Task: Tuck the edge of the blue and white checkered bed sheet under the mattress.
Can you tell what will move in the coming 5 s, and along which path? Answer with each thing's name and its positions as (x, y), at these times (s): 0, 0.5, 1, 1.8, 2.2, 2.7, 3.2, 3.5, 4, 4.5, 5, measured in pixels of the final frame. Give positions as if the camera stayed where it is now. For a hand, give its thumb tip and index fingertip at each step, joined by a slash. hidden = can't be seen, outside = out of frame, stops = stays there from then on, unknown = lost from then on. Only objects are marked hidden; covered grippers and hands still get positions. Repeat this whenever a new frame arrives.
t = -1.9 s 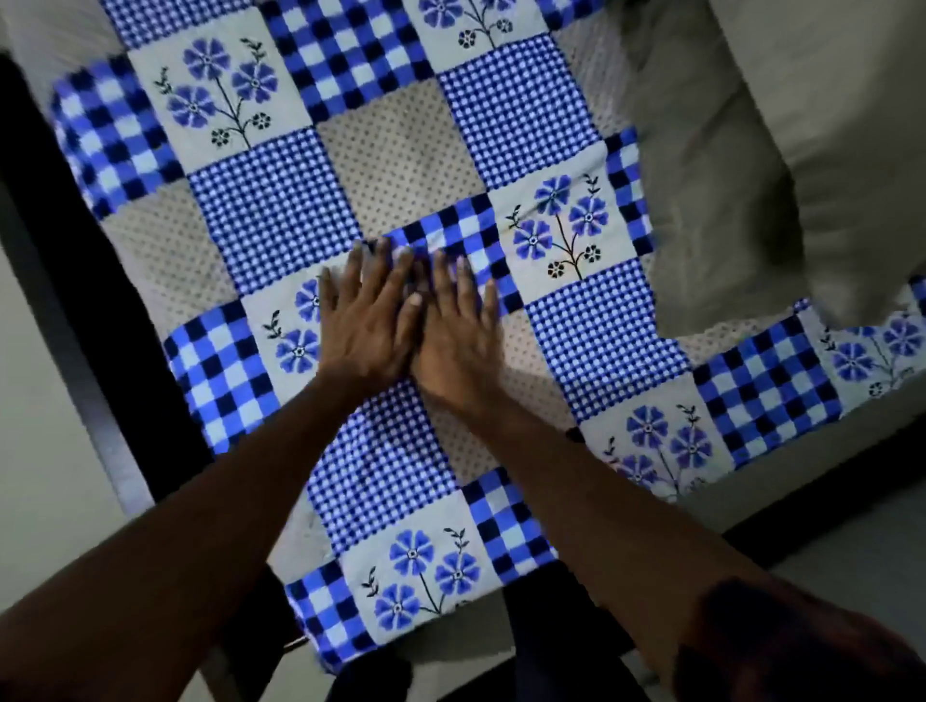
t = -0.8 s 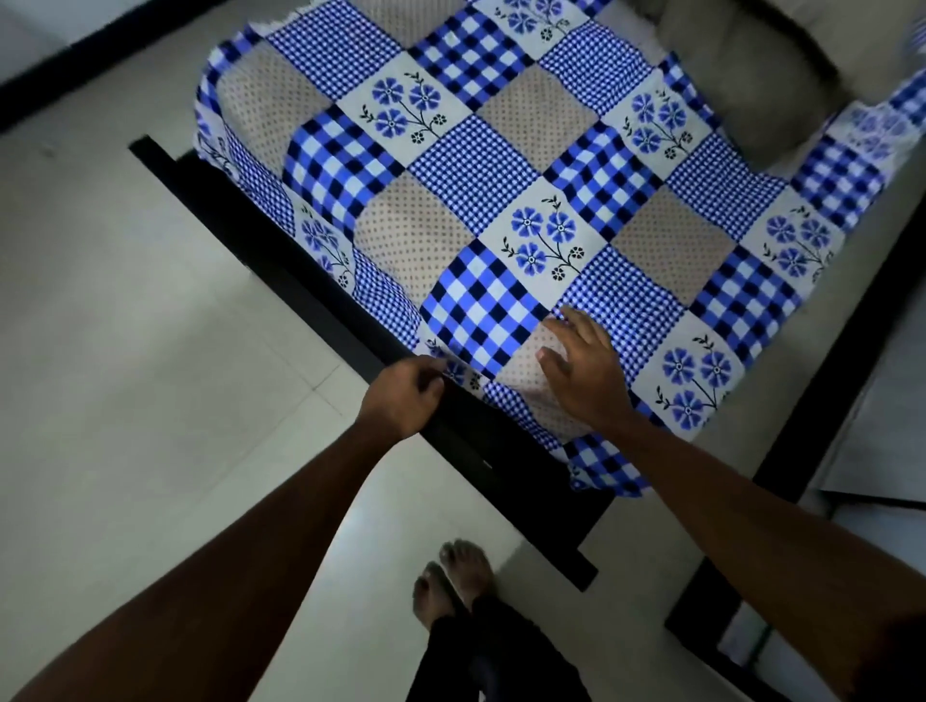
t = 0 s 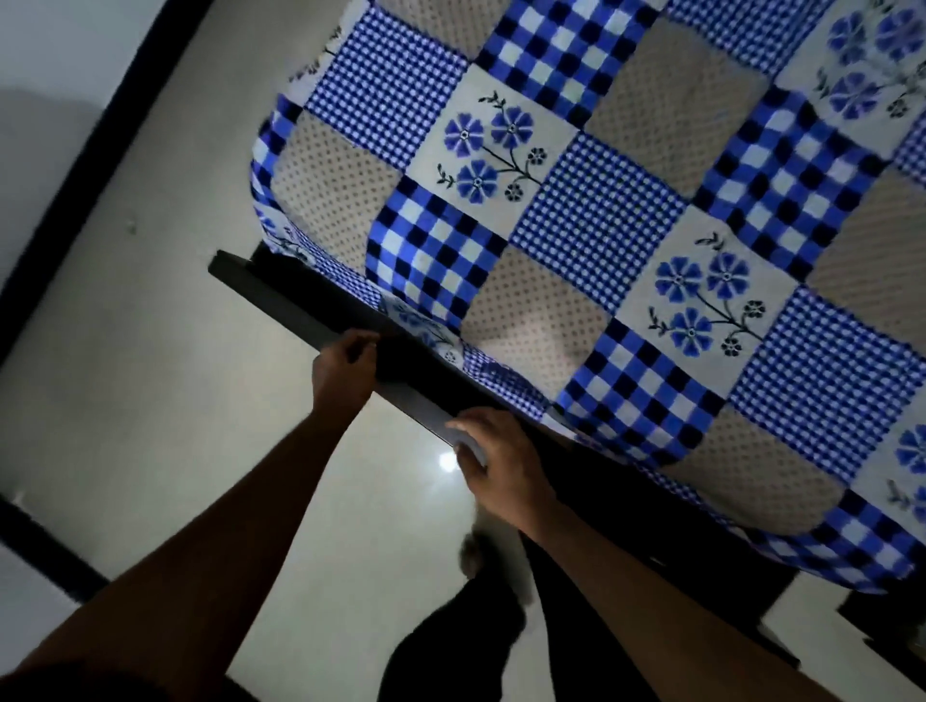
blue and white checkered bed sheet: (637, 232) (637, 232) (532, 196) (507, 227) (481, 205) (490, 152) (465, 146) (463, 154) (476, 156) (481, 159) (486, 153)
left hand: (367, 350)/(376, 340) (260, 247)/(280, 240) unknown
right hand: (461, 445)/(451, 422) (270, 294)/(281, 275) (271, 243)/(294, 238) (294, 247)/(308, 266) (242, 209)/(271, 214) (254, 178)/(298, 192) (248, 183)/(284, 192) (257, 165)/(293, 192) (265, 199)/(308, 203) (278, 194)/(322, 199) (273, 203)/(317, 209)

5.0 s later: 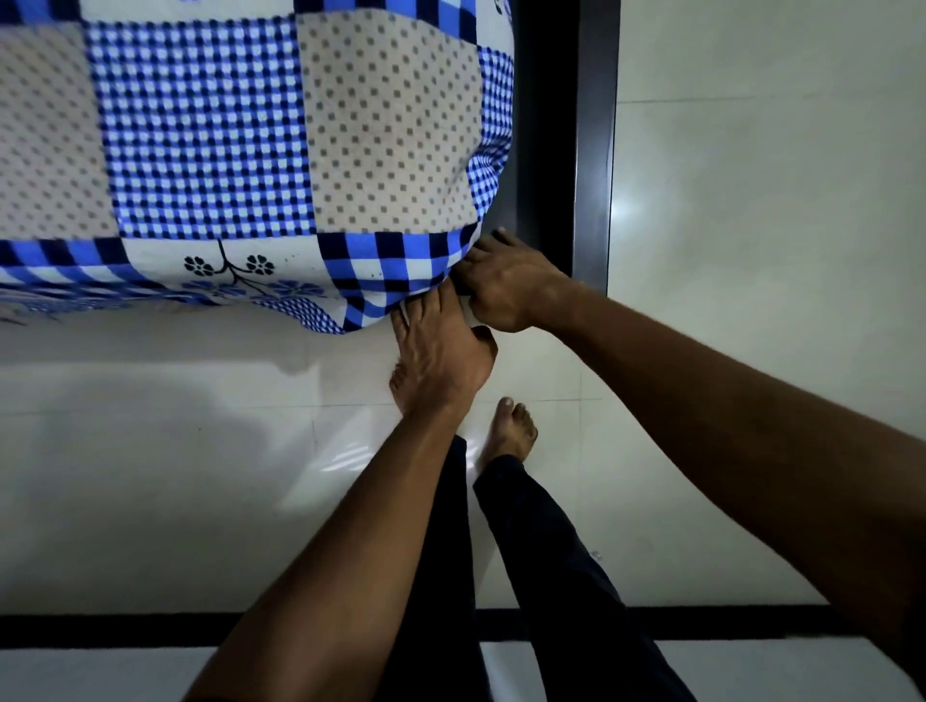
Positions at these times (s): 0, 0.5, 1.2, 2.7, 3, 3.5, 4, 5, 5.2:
blue and white checkered bed sheet: (253, 159) (182, 153) (161, 180) (170, 186) (174, 182) (205, 192) (215, 188) (156, 196) (154, 196)
left hand: (480, 333)/(441, 267) (346, 373)/(324, 317) (325, 354)/(331, 300) (311, 336)/(318, 290) (328, 351)/(332, 289) (331, 344)/(332, 303) (389, 347)/(380, 291) (283, 326)/(274, 304) (284, 332)/(274, 281)
right hand: (467, 295)/(439, 254) (448, 339)/(433, 313) (355, 356)/(352, 300) (336, 335)/(349, 282) (349, 332)/(345, 286) (409, 338)/(416, 282) (399, 338)/(403, 297) (293, 324)/(322, 287) (297, 329)/(311, 288)

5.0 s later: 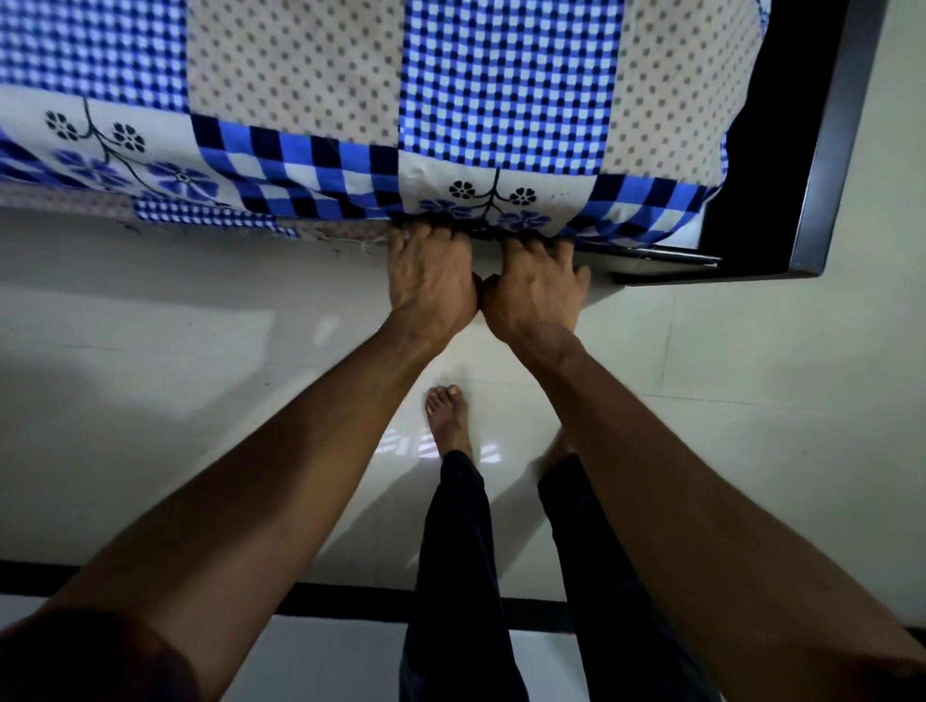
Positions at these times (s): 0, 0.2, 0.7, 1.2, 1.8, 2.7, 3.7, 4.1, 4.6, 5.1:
blue and white checkered bed sheet: (376, 116) (373, 116) (353, 106) (341, 101) (348, 75) (359, 80) (80, 5) (80, 5) (80, 5) outside
left hand: (461, 273)/(450, 250) (459, 280)/(453, 226) (433, 298)/(433, 234) (417, 264)/(427, 223) (398, 288)/(393, 223) (362, 285)/(363, 228) outside outside outside outside
right hand: (480, 271)/(505, 238) (486, 276)/(501, 236) (444, 276)/(463, 233) (454, 293)/(466, 224) (413, 271)/(450, 242) (395, 263)/(411, 218) (48, 321)/(53, 314) outside outside outside

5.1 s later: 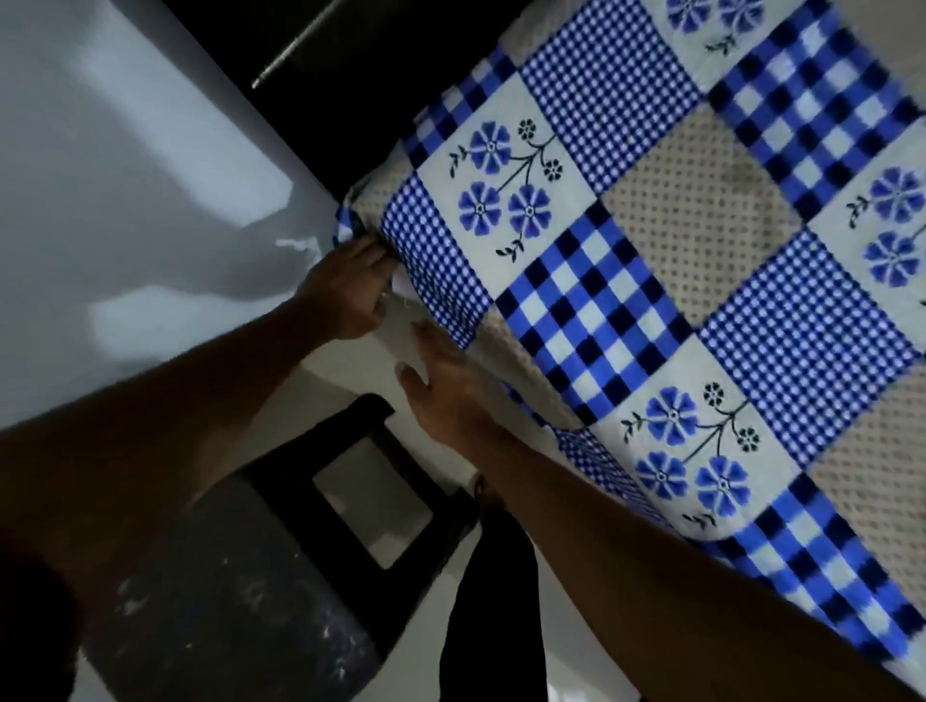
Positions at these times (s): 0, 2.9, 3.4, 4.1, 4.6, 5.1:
blue and white checkered bed sheet: (694, 290) (610, 273) (614, 274) (625, 274) (632, 283) (640, 291)
right hand: (399, 366)/(420, 327) (364, 273)/(396, 255) (389, 324)/(415, 269) (396, 322)/(426, 266) (418, 346)/(450, 295) (450, 388)/(477, 329)

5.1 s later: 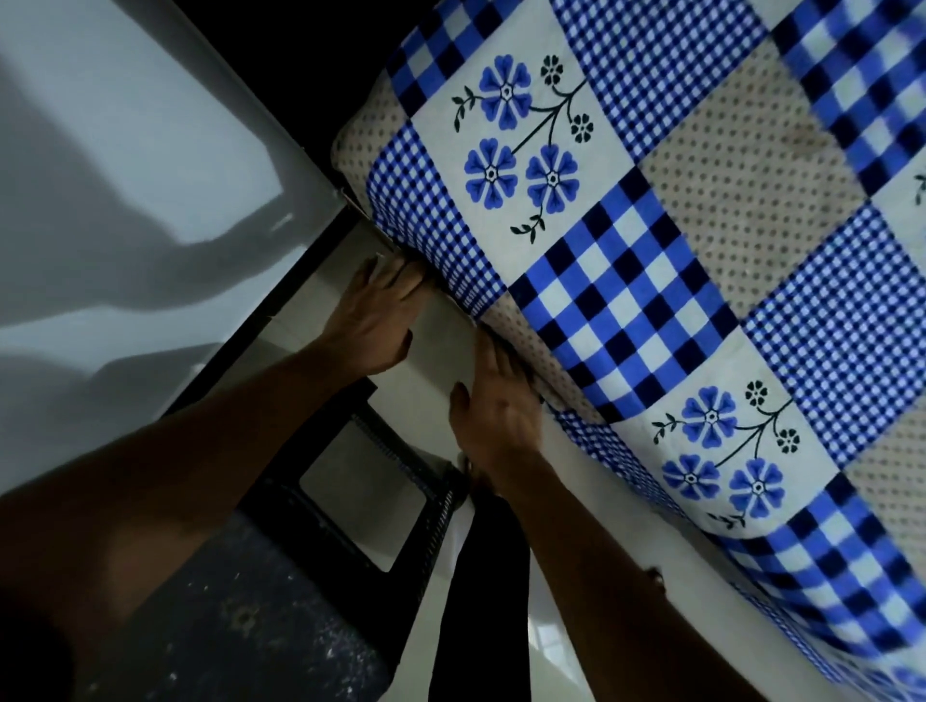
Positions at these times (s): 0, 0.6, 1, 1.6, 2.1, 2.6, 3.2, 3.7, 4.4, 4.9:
blue and white checkered bed sheet: (673, 275) (700, 287) (715, 315) (738, 346) (756, 353) (778, 403) (785, 399) (780, 410) (818, 469) (842, 497)
left hand: (392, 338)/(431, 277) (456, 377)/(475, 321) (466, 385)/(487, 334) (485, 419)/(517, 365) (537, 460)/(545, 401) (543, 444)/(556, 403) (585, 482)/(591, 442) (597, 515)/(625, 456) (644, 546)/(664, 505) (643, 561)/(681, 524)
right hand: (456, 386)/(485, 317) (476, 373)/(501, 313) (509, 429)/(541, 365) (530, 452)/(553, 383) (531, 455)/(567, 393) (583, 501)/(612, 434) (617, 537)/(647, 472) (646, 561)/(674, 499) (675, 592)/(706, 538) (699, 606)/(727, 557)

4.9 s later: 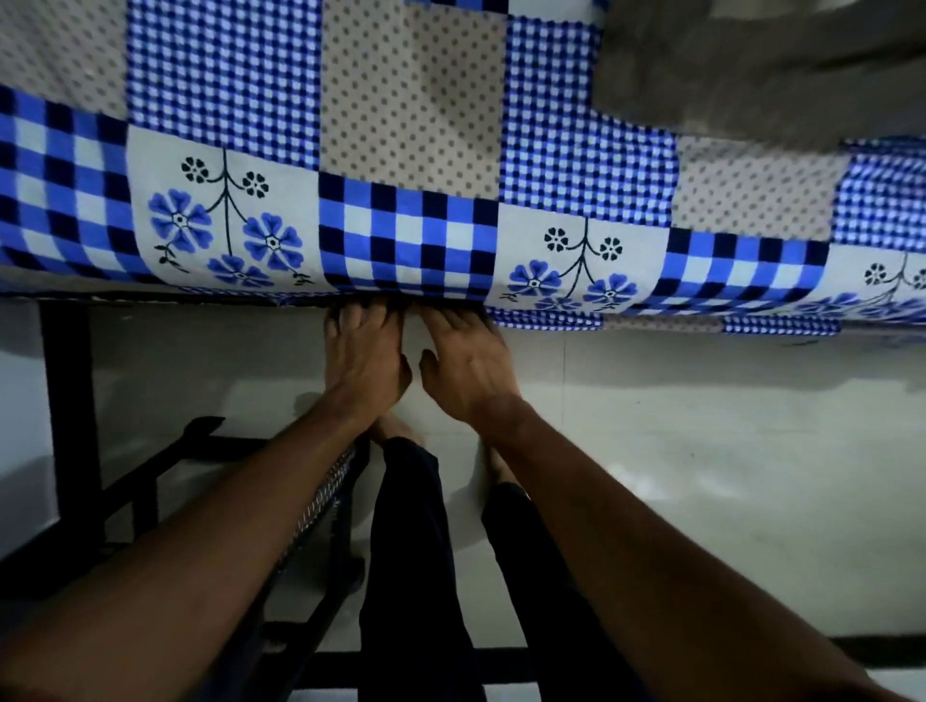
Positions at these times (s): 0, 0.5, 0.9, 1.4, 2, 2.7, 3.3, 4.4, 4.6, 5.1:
blue and white checkered bed sheet: (456, 181) (495, 187) (510, 198) (531, 199) (566, 194) (641, 206) (631, 214) (655, 219) (674, 219) (731, 229)
left hand: (391, 365)/(394, 311) (420, 368)/(427, 318) (434, 362)/(436, 311) (477, 362)/(481, 308) (514, 374)/(516, 310) (563, 355)/(556, 318) (586, 377)/(593, 312) (619, 379)/(630, 308) (647, 368)/(642, 309) (686, 363)/(666, 318)
right hand: (430, 360)/(424, 305) (457, 353)/(447, 304) (481, 352)/(474, 288) (515, 358)/(512, 300) (547, 352)/(544, 297) (607, 360)/(597, 305) (621, 347)/(624, 296) (659, 371)/(670, 313) (662, 355)/(669, 302) (701, 362)/(708, 306)

